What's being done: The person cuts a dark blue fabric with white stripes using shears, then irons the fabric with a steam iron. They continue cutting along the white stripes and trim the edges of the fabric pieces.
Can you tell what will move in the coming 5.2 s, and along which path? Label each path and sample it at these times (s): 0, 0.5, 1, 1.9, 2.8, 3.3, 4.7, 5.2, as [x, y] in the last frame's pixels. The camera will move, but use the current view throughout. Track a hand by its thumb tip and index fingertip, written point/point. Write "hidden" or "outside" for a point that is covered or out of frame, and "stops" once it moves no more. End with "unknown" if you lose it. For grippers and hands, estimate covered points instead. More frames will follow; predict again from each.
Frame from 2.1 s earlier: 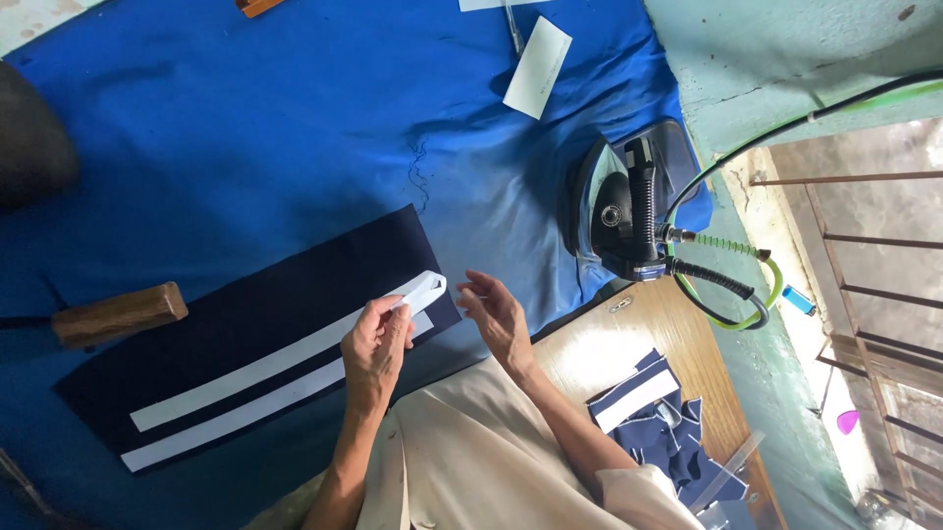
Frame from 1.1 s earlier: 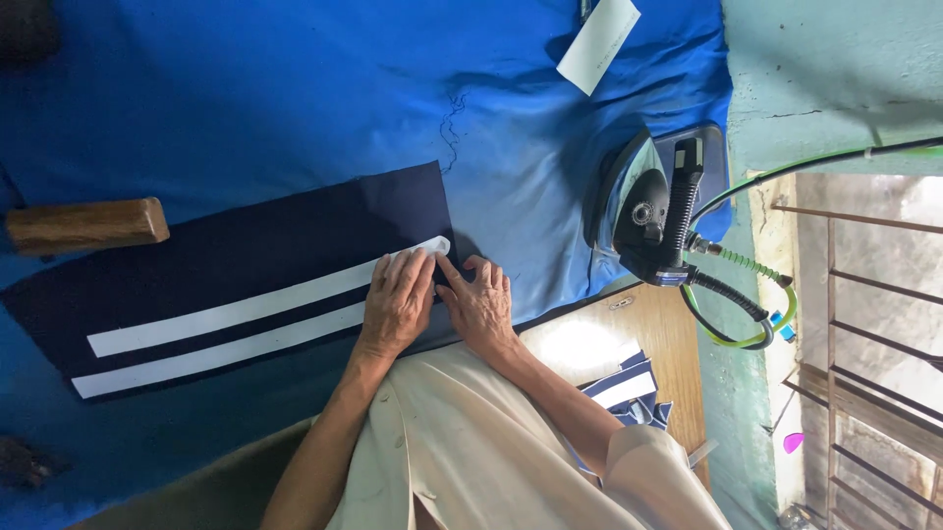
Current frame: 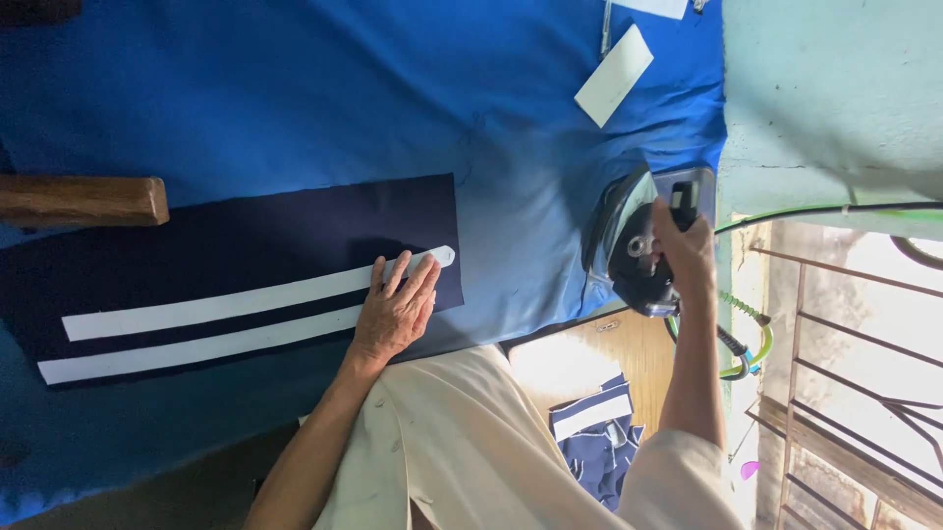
black steam iron: [645, 247] [510, 287] [499, 271] [502, 270] [501, 268] [483, 230] [421, 255] [415, 250]
wooden pressing block: [83, 202] [83, 202] [83, 202] [83, 202] [83, 202] [83, 202] [151, 196] [318, 246]
left hand: [433, 292]/[444, 266] [431, 295]/[442, 267] [433, 293]/[445, 265] [390, 284]/[409, 269] [384, 274]/[407, 265] [387, 274]/[407, 265] [188, 220]/[127, 171] [342, 260]/[314, 219]
right hand: [659, 199]/[659, 228] [496, 302]/[515, 286] [486, 303]/[498, 282] [489, 296]/[493, 280] [485, 296]/[497, 280] [442, 244]/[464, 224] [400, 289]/[405, 284] [389, 298]/[394, 288]

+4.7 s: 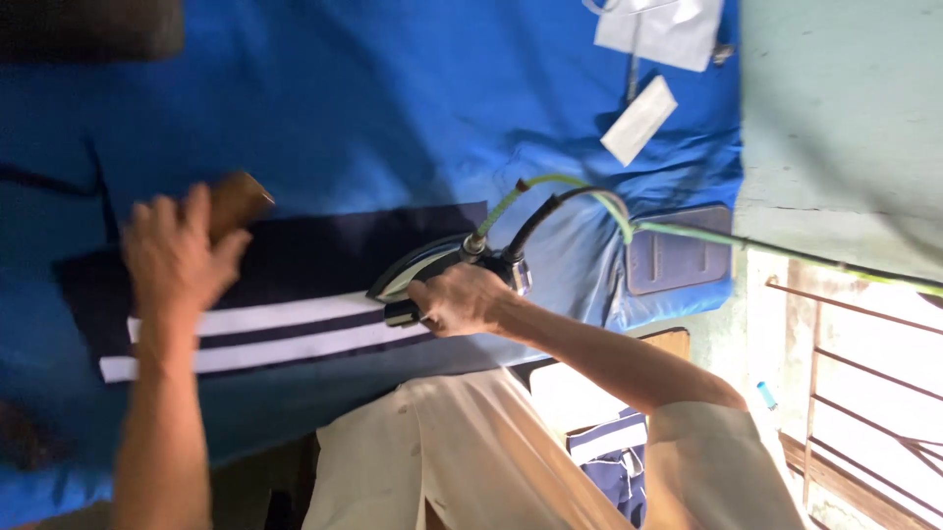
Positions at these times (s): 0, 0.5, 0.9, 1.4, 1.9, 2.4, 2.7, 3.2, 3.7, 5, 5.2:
wooden pressing block: [214, 213] [354, 263] [356, 263] [359, 260] [326, 256] [276, 249] [275, 250] stops
left hand: [243, 236]/[198, 191] [381, 278]/[358, 240] [385, 281]/[361, 241] [383, 278]/[358, 239] [349, 279]/[340, 240] [322, 253]/[298, 222] [322, 252]/[297, 221] [322, 251]/[297, 220] [322, 251]/[298, 219] [308, 259]/[298, 220] [308, 261]/[300, 219]

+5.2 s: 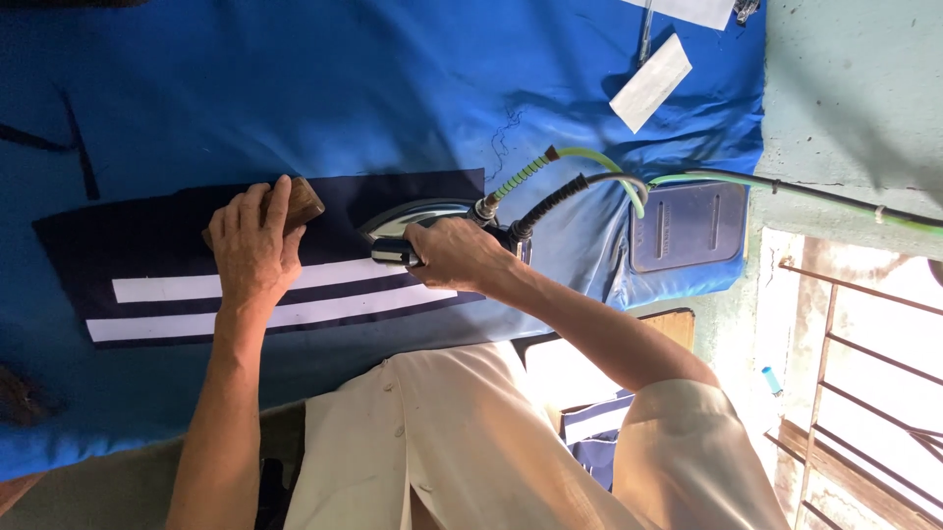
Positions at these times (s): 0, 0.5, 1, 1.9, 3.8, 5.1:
black steam iron: [445, 238] [580, 269] [642, 263] [620, 264] hidden hidden
wooden pressing block: [265, 218] [437, 259] [415, 192] [271, 82] stops
tailor's shears: [13, 395] [13, 395] [13, 395] [13, 395] outside [63, 417]
navy fabric panel: [273, 256] [273, 256] [273, 256] [273, 256] [298, 270] [282, 288]
left hand: [297, 225]/[285, 179] [447, 278]/[472, 244] [420, 212]/[447, 175] [331, 342]/[305, 310] outside outside
right hand: [411, 269]/[427, 257] [552, 245]/[573, 247] [651, 224]/[654, 251] [361, 361]/[371, 364] [188, 400]/[177, 393] [172, 405]/[165, 412]

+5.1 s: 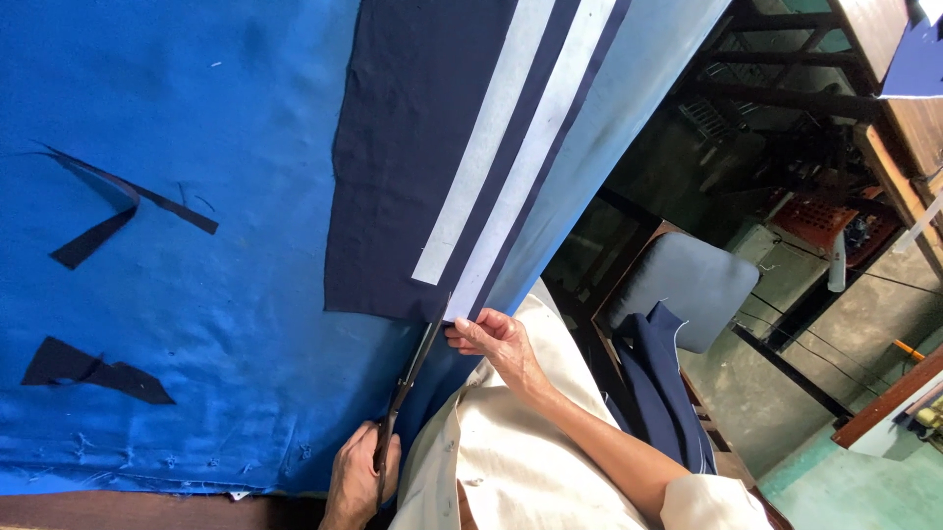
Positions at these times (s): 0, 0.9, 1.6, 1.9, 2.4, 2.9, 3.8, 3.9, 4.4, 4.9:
tailor's shears: [401, 390] [404, 381] [412, 368] [415, 359] [421, 347] [432, 328] [454, 295] [460, 283] [472, 256] [485, 232]
navy fabric panel: [442, 125] [444, 128] [444, 126] [447, 122] [447, 111] [451, 98] [469, 47] [470, 51] [476, 46] [472, 42]
left hand: [394, 439]/[392, 443] [395, 435]/[388, 450] [404, 424]/[401, 426] [404, 412]/[400, 426] [413, 400]/[410, 410] [425, 380]/[421, 388] [448, 351]/[445, 363] [456, 338]/[451, 351] [468, 317]/[461, 332] [479, 289]/[475, 310]
right hand: [460, 323]/[459, 333] [478, 309]/[476, 307] [485, 290]/[488, 297] [485, 286]/[487, 296] [486, 284]/[489, 297] [486, 285]/[493, 301] [542, 191]/[533, 204] [541, 192]/[536, 207] [539, 196]/[537, 207] [537, 199]/[535, 211]

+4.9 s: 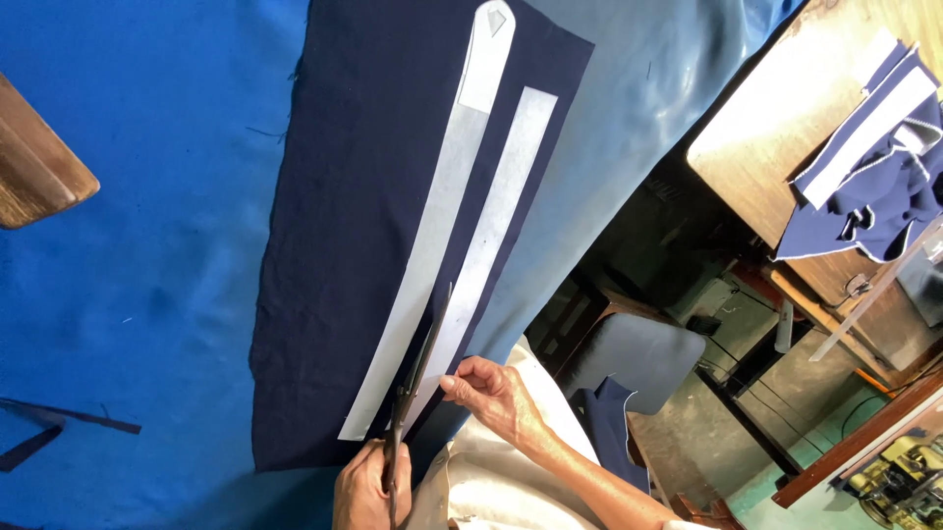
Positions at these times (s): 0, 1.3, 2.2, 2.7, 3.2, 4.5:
tailor's shears: [405, 397] [423, 357] [434, 321] [441, 299] [444, 282] [451, 269]
navy fabric panel: [390, 228] [386, 229] [378, 247] [375, 250] [373, 259] [359, 259]
left hand: [401, 447]/[398, 463] [422, 406]/[419, 427] [439, 375]/[433, 395] [448, 356]/[441, 379] [455, 337]/[446, 360] [453, 320]/[451, 336]
right hand: [447, 383]/[448, 387] [490, 296]/[491, 305] stops

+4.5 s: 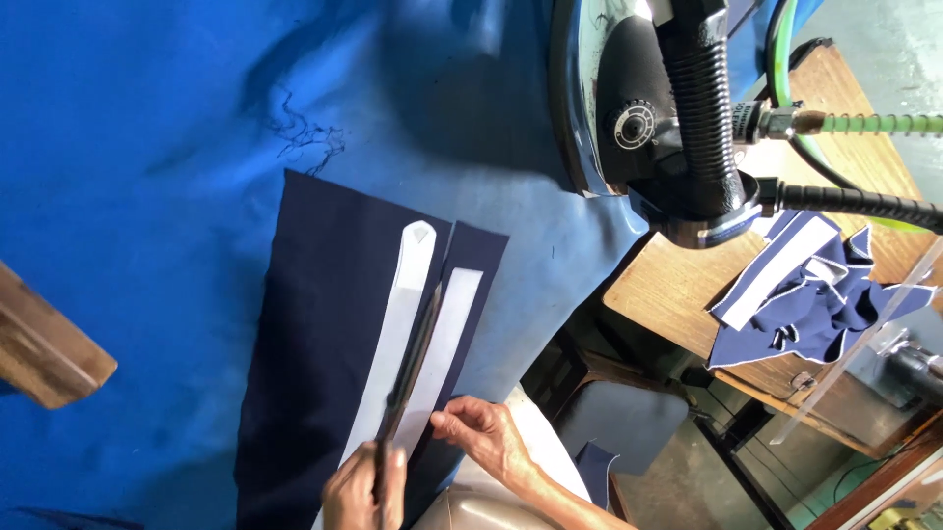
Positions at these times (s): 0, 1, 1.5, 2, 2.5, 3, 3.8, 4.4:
tailor's shears: [399, 400] outside outside outside outside outside outside outside
navy fabric panel: [342, 353] [364, 314] [364, 314] [362, 344] [362, 350] [359, 353] [352, 346] [342, 335]
narrow navy strip with white stripe: [438, 365] [495, 316] stops
left hand: [396, 452]/[397, 461] outside outside outside outside outside outside outside
right hand: [435, 417]/[436, 423] outside outside outside outside outside outside outside

